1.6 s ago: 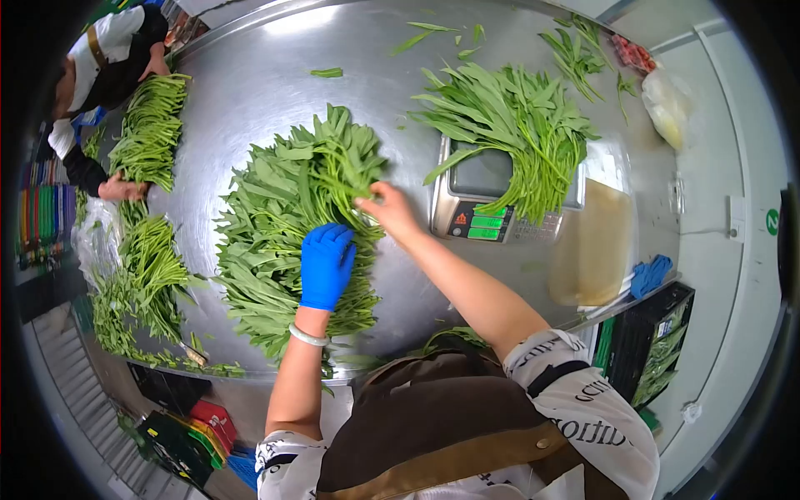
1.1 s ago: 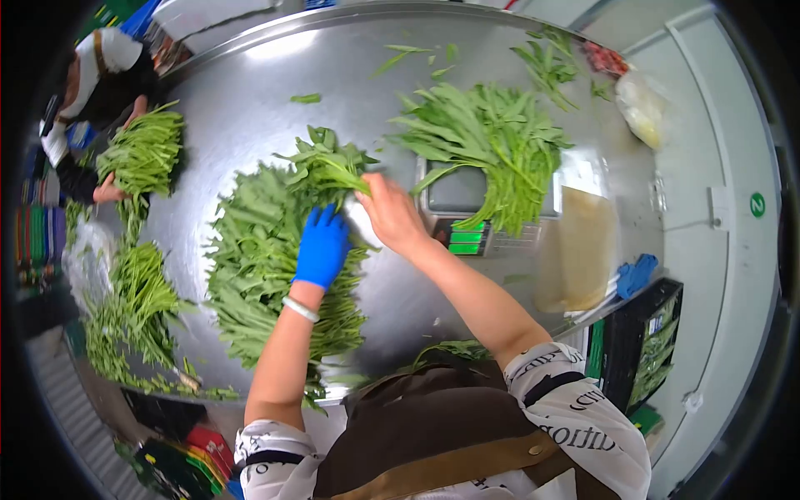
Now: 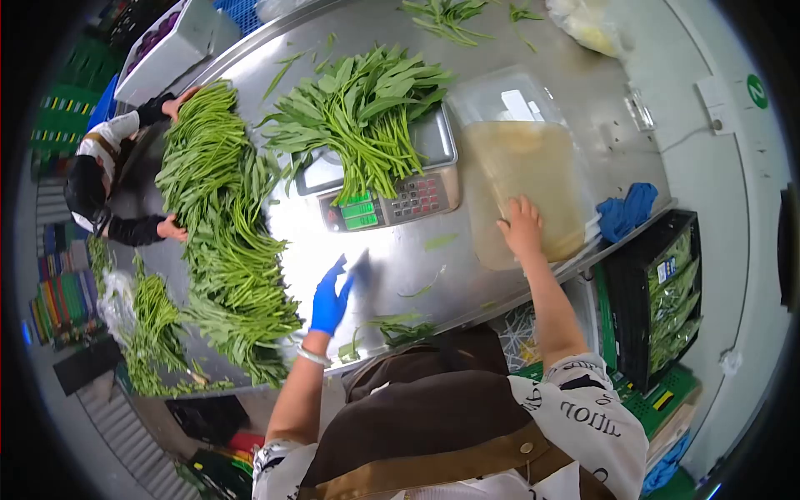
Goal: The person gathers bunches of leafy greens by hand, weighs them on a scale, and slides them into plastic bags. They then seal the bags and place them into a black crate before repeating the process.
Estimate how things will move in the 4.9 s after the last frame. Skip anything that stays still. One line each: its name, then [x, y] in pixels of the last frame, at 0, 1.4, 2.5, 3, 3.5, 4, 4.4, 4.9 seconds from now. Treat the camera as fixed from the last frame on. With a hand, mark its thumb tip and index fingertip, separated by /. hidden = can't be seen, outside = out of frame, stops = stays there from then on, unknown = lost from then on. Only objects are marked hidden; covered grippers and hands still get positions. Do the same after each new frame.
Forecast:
bunch of leafy greens: [362, 115] [526, 168] [528, 173] [528, 173] [550, 215] [555, 212] [611, 210] [608, 299]
tan translucent plastic sheet: [522, 190] [527, 214] [541, 224] [543, 227] [535, 216] [545, 209] [618, 198] [612, 294]
clear plastic bag with label: [512, 156] [512, 156] [512, 156] [512, 156] [512, 156] [512, 156] [512, 156] [544, 175]
left hand: [352, 280]/[343, 259] [528, 195]/[509, 185] [479, 215]/[467, 205] [496, 215]/[487, 204] [504, 244]/[510, 215] [504, 264]/[509, 233] [569, 236]/[573, 224] [566, 208]/[571, 205]
right hand: [500, 221]/[511, 199] [535, 198]/[535, 190] [585, 212]/[583, 202] [587, 209]/[587, 207] [517, 259]/[521, 254] [523, 254]/[500, 219] [629, 214]/[633, 176] [626, 278]/[607, 276]

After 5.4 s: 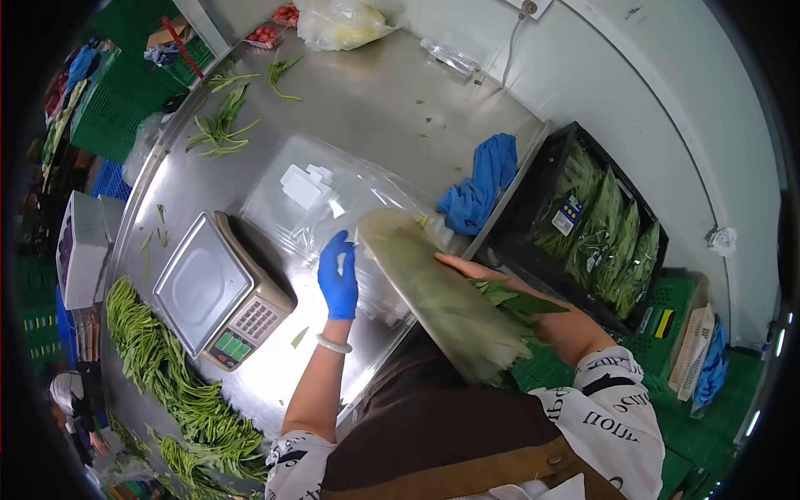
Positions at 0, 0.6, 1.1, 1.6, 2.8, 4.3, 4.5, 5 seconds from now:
bunch of leafy greens: [456, 302] [428, 303] [428, 314] [440, 305] [353, 327] [325, 351] [329, 336] [331, 365]
tan translucent plastic sheet: [438, 294] [409, 299] [403, 315] [418, 294] [337, 309] [324, 312] [333, 297] outside
clear plastic bag with label: [344, 219] [339, 220] [345, 214] [325, 237] [304, 307] [298, 391] [305, 379] [324, 408]
left hand: [350, 250]/[351, 243] [368, 252]/[349, 222] [350, 231]/[343, 213] [388, 275]/[384, 244] [318, 350]/[343, 338] [313, 421]/[336, 412] [314, 410]/[338, 402] [305, 430]/[337, 431]
right hand: [436, 259]/[419, 275] [398, 264]/[399, 274] [383, 289]/[407, 273] [408, 269]/[396, 273] [393, 350]/[375, 331] [326, 441]/[317, 442] [323, 415]/[334, 415] unknown

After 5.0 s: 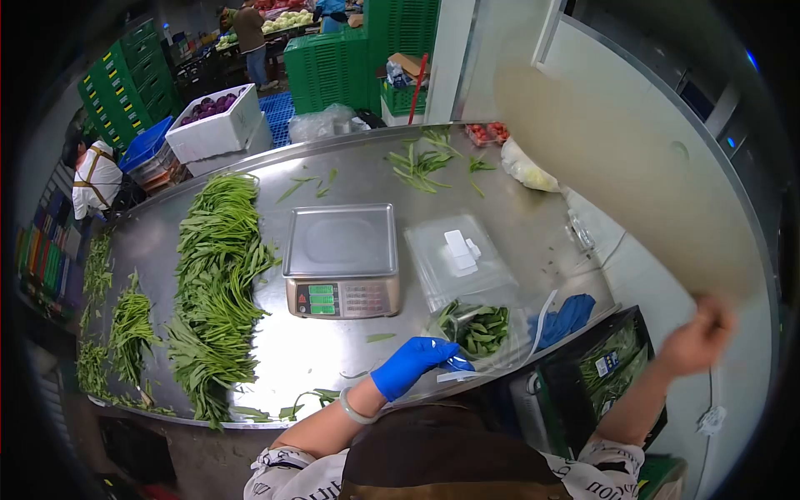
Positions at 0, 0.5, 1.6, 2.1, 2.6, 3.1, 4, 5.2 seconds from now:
bunch of leafy greens: [475, 329] [467, 322] [449, 370] [448, 370] [445, 368] [446, 369] [435, 373] [642, 376]
tan translucent plastic sheet: [631, 181] [504, 250] stops
clear plastic bag with label: [481, 335] [463, 331] [454, 388] [451, 383] [446, 380] [447, 380] [436, 377] [640, 378]
left hand: [452, 345]/[465, 362] [439, 334]/[449, 341] [425, 446]/[428, 444] [418, 446]/[424, 446] [397, 439]/[390, 426] [409, 428]/[416, 421] [400, 391]/[398, 399] [614, 376]/[608, 378]
right hand: [704, 301]/[709, 295] [510, 302]/[510, 295] [510, 435]/[514, 423] [431, 466]/[433, 460] [520, 443]/[516, 434] [493, 413]/[492, 411] [496, 367]/[500, 358] [680, 355]/[685, 349]

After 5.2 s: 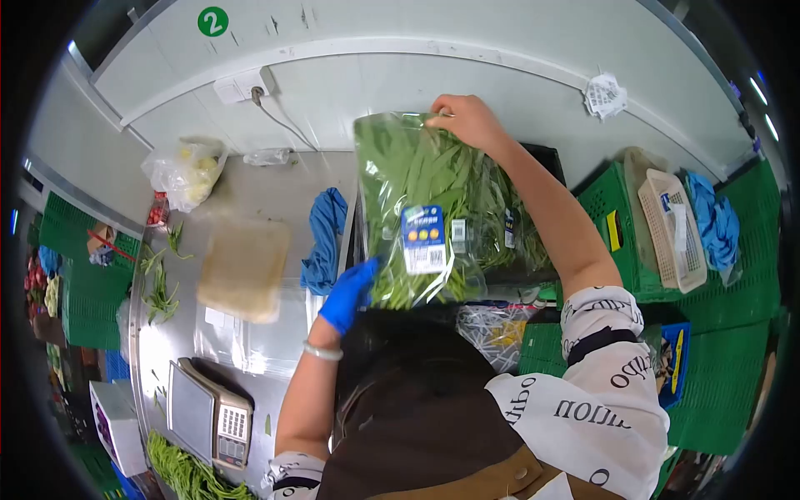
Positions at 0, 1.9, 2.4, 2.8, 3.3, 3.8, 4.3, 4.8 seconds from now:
bunch of leafy greens: [419, 206] [402, 226] [402, 226] hidden hidden hidden hidden hidden
clear plastic bag with label: [419, 212] [404, 232] [404, 232] hidden hidden hidden hidden hidden

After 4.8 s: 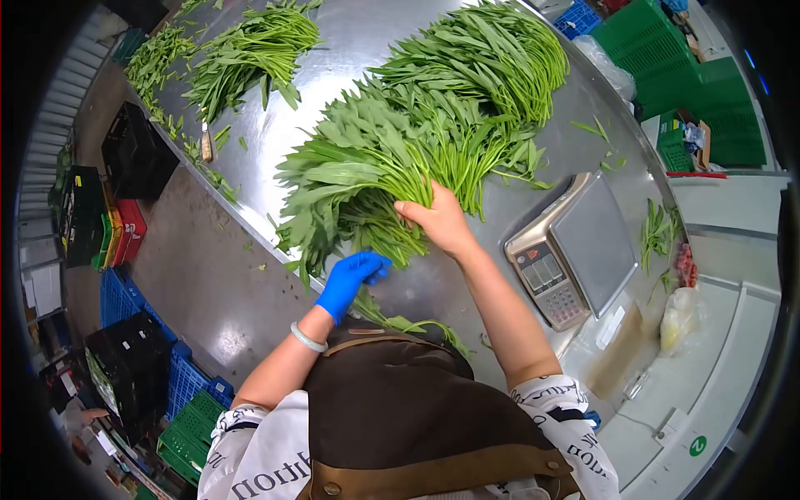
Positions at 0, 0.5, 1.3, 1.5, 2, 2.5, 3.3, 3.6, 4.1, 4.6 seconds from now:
bunch of leafy greens: [362, 175] [359, 187] [326, 214] [322, 215] [249, 206] [280, 229] [333, 187] [386, 146] [391, 146] [397, 145]
handful of leafy greens: hidden hidden hidden hidden hidden [431, 171] [469, 153] [492, 138] [496, 145] [539, 157]
left hand: [376, 261]/[387, 262] [374, 246]/[378, 233] [342, 246]/[360, 230] [330, 248]/[343, 239] [302, 260]/[300, 244] [316, 249]/[311, 241] [360, 222]/[350, 206] [396, 199]/[387, 181] [407, 193]/[399, 175] [415, 198]/[407, 178]
right hand: [398, 207]/[400, 195] [395, 237]/[403, 202] [356, 277]/[359, 254] [382, 251]/[390, 235] [410, 246]/[413, 235] [433, 222]/[444, 211] [463, 185]/[479, 178] [499, 182]/[500, 179] [490, 180]/[495, 177] [557, 192]/[542, 185]

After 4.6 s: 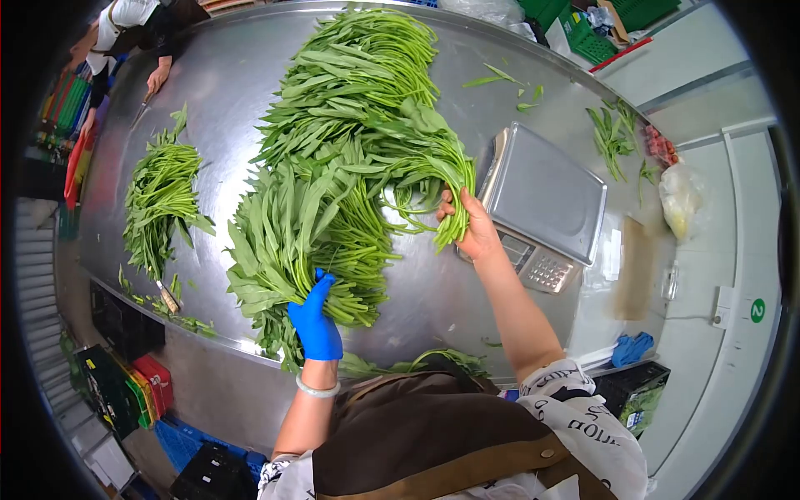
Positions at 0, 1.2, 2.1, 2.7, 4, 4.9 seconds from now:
tan translucent plastic sheet: [634, 267] [634, 267] [641, 275] [613, 284] stops
bunch of leafy greens: [288, 244] [541, 164] [556, 178] stops
handful of leafy greens: [428, 162] [592, 193] hidden hidden hidden hidden
few stalks of leafy greens: hidden hidden hidden [445, 182] [424, 174] [391, 188]
left hand: [325, 284]/[311, 269] [570, 208]/[548, 196] [477, 346]/[480, 332] [422, 237]/[422, 216] [403, 194]/[404, 187] [368, 240]/[382, 237]
right hand: [468, 184]/[449, 186] [561, 219]/[561, 209] [617, 293]/[617, 295] [487, 308]/[486, 294] [445, 213]/[448, 210] [405, 233]/[408, 224]

